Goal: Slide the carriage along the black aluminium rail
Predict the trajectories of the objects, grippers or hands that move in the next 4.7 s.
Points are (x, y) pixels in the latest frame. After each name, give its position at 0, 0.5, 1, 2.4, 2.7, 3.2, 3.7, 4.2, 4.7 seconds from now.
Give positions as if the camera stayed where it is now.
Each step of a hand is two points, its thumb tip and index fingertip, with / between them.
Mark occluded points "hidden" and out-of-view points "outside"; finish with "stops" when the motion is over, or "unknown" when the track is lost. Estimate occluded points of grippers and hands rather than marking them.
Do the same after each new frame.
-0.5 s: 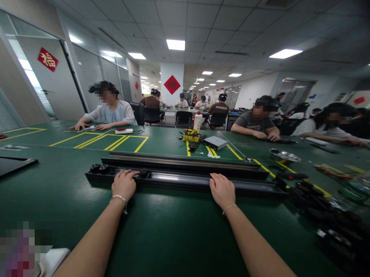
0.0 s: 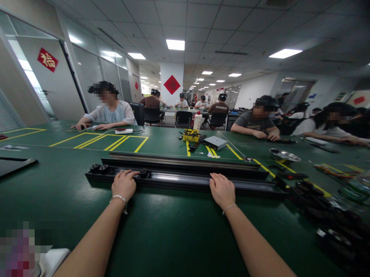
left hand: (131, 181)/(138, 173) (131, 181)/(138, 174) (132, 181)/(139, 176) (139, 184)/(141, 178) stops
right hand: (212, 180)/(211, 174) (212, 180)/(211, 174) (212, 180)/(210, 174) (199, 188)/(200, 187) stops

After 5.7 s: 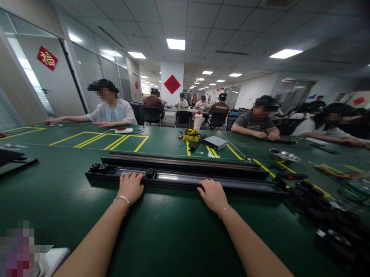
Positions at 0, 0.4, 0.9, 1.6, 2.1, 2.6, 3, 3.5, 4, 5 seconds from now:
left hand: (141, 184)/(143, 177) (142, 184)/(143, 179) (143, 183)/(143, 180) (143, 184)/(144, 179) (144, 184)/(145, 179) (144, 184)/(146, 178) (144, 184)/(146, 178) (144, 184)/(146, 178) (144, 184)/(146, 178) (150, 182)/(147, 179)

